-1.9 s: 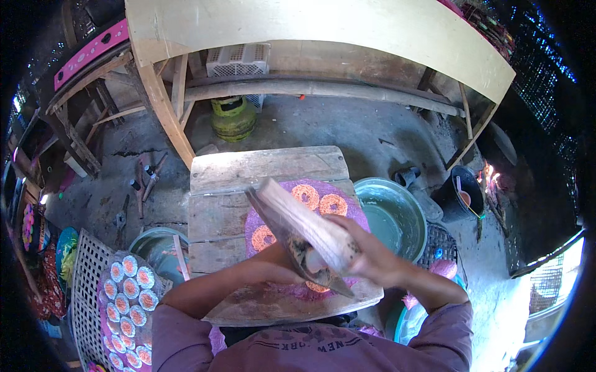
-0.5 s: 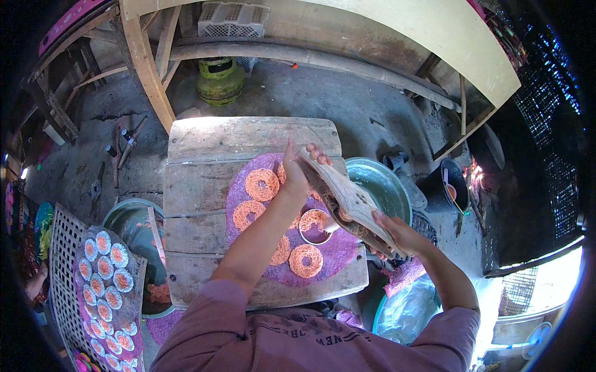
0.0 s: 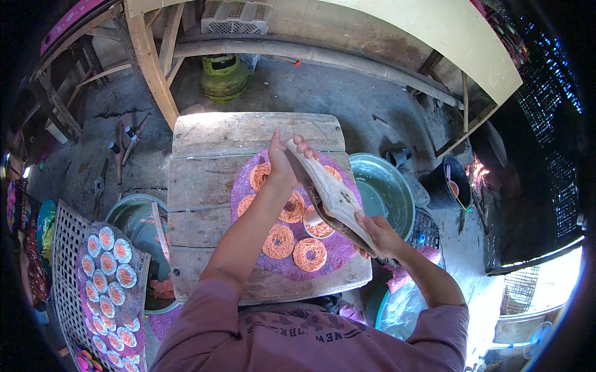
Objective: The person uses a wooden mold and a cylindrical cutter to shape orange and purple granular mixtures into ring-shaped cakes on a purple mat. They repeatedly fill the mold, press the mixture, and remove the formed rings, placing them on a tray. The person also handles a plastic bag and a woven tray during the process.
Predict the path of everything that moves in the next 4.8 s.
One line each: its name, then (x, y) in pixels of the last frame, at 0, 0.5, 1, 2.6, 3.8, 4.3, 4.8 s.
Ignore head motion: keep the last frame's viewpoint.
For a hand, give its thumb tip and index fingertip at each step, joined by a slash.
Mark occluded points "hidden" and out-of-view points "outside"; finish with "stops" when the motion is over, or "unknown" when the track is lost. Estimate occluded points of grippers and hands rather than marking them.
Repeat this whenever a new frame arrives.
wooden press plunger with white piston: (335, 195) (329, 190) (258, 235) (371, 216) (361, 233) (358, 218) (341, 198)
wooden press mold with cylindrical barrel: (323, 209) (323, 209) hidden (353, 227) (348, 245) hidden hidden
left hand: (277, 129)/(293, 142) (266, 127)/(272, 139) (155, 115)/(167, 173) (292, 118)/(325, 151) (310, 167)/(321, 186) (304, 145)/(310, 165) (255, 118)/(268, 151)
right hand: (359, 212)/(353, 239) (359, 192)/(324, 202) (329, 233)/(326, 199) (401, 230)/(369, 252) (385, 246)/(380, 273) (402, 218)/(363, 234) (349, 241)/(349, 229)

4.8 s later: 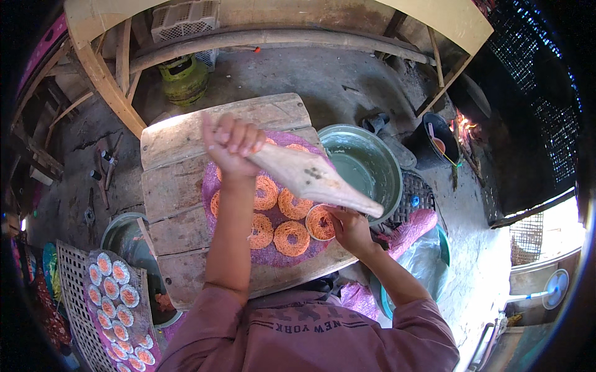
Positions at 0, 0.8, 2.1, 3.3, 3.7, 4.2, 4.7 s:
wooden press plunger with white piston: (305, 175) (160, 239) (150, 238) stops
left hand: (202, 113)/(219, 142) (74, 207)/(116, 242) (60, 211)/(99, 237) (56, 214)/(92, 238) stops
right hand: (332, 217)/(329, 205) (331, 204)/(333, 201) (338, 222)/(325, 208) (341, 224)/(332, 209) (325, 243)/(307, 229) (325, 238)/(322, 211) (325, 245)/(332, 204)

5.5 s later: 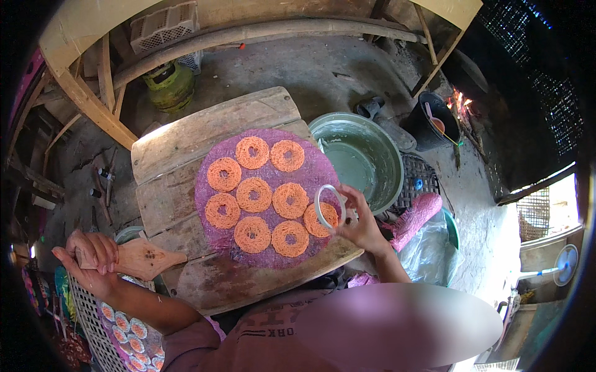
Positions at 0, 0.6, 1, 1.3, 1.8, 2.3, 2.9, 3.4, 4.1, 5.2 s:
wooden press plunger with white piston: (143, 259) (139, 262) (173, 274) (225, 246) (228, 283) (128, 283) (86, 295) (109, 356) (108, 318) (96, 302)
wooden press mold with cylindrical barrel: hidden hidden hidden (216, 274) (249, 280) (140, 269) (91, 360) hidden (77, 318) (83, 224)
white plastic ring cutter: (330, 206) (319, 180) stops
flat wooden spatula: hidden hidden (151, 253) (151, 253) (151, 253) (151, 253) (151, 253) (170, 270) (139, 205) (104, 181)
left hand: (55, 247)/(89, 264) (52, 258)/(86, 272) (50, 259)/(92, 288) (207, 264)/(202, 220) (248, 266)/(247, 245) (168, 290)/(160, 270) (97, 360)/(86, 353) outside (83, 307)/(75, 306) (91, 215)/(91, 215)
right hand: (328, 232)/(341, 188) (325, 201)/(329, 164) (288, 243)/(285, 207) (272, 269)/(269, 250) (204, 214)/(210, 223) (82, 263)/(66, 246) (93, 226)/(95, 235) (171, 259)/(171, 255) (159, 199)/(168, 207) (147, 200)/(118, 181)

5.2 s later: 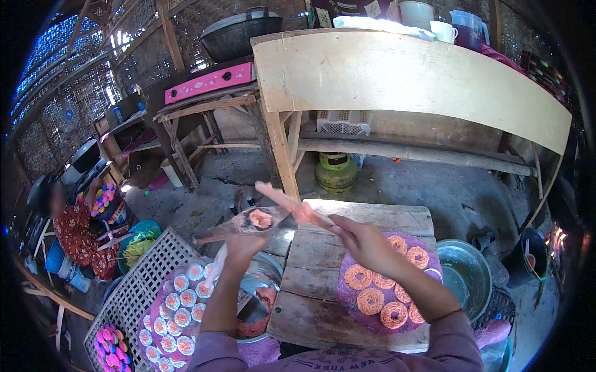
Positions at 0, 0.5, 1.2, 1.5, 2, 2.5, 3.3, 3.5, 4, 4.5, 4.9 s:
wooden press plunger with white piston: (214, 268) (212, 266) (179, 252) (266, 288) (428, 252) (416, 267) (455, 253) (449, 256) (453, 256) (444, 268) (442, 240)
wooden press mold with cylindrical barrel: (256, 220) (251, 216) (132, 244) (181, 226) (345, 268) (400, 282) (443, 263) (439, 265) (441, 264) (434, 276) (370, 243)
flat wooden spatula: (298, 208) (287, 223) (267, 298) (264, 289) (260, 275) stops
left hand: (270, 221)/(266, 221) (251, 217)/(250, 211) (152, 236)/(143, 225) (188, 235)/(193, 240) (356, 276)/(356, 261) (413, 306)/(423, 291) (416, 207)/(428, 214) (411, 209)/(422, 218) (418, 211)/(429, 222) (410, 219)/(421, 231) (388, 174)/(400, 194)
right hand: (340, 236)/(327, 216) (318, 250)/(310, 233) (272, 284)/(272, 280) (276, 259)/(258, 286) (425, 257)/(420, 237) (414, 304)/(425, 263) (472, 262)/(456, 289) (466, 265)/(454, 296) (469, 269)/(463, 294) (459, 285)/(452, 309) (479, 259)/(458, 271)

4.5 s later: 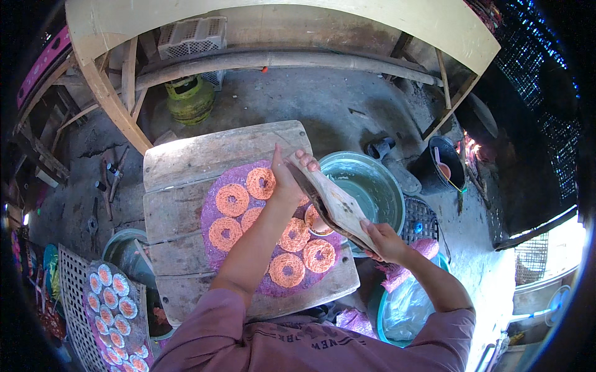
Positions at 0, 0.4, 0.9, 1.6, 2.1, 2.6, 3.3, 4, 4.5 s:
wooden press plunger with white piston: (337, 202) (322, 176) (149, 151) (158, 155) stops
wooden press mold with cylindrical barrel: (325, 214) (248, 190) (162, 158) (168, 162) stops
left hand: (275, 143)/(294, 157) (222, 94)/(240, 120) (107, 205)/(109, 187) (117, 198)/(125, 182) stops
right hand: (363, 222)/(362, 248) (386, 193)/(357, 206) (343, 225)/(333, 204) (347, 224)/(334, 210) (315, 232)/(313, 221) (325, 231)/(321, 225) (334, 229)/(326, 226) (345, 239)/(334, 234) (321, 233)/(329, 202)

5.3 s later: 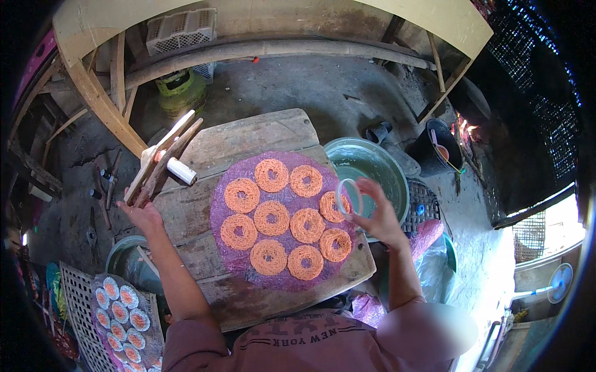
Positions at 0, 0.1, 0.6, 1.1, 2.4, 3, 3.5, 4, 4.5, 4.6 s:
white plastic ring cutter: (349, 199) (361, 220) (353, 233) (296, 127) stops
left hand: (117, 204)/(127, 186) (118, 203)/(128, 185) (118, 203)/(128, 184) (123, 203)/(131, 185) (186, 288)/(184, 282) (244, 258)/(230, 249) (277, 273)/(268, 260) (266, 280)/(267, 276) (206, 276)/(193, 266) (204, 272)/(187, 258)
right hand: (348, 224)/(358, 184) (361, 246)/(364, 203) (355, 250)/(366, 213) (298, 131)/(307, 111) (266, 339)/(268, 338) (396, 254)/(393, 255) (317, 277)/(311, 273) (333, 298)/(330, 291) (377, 251)/(372, 254) (393, 237)/(387, 241)

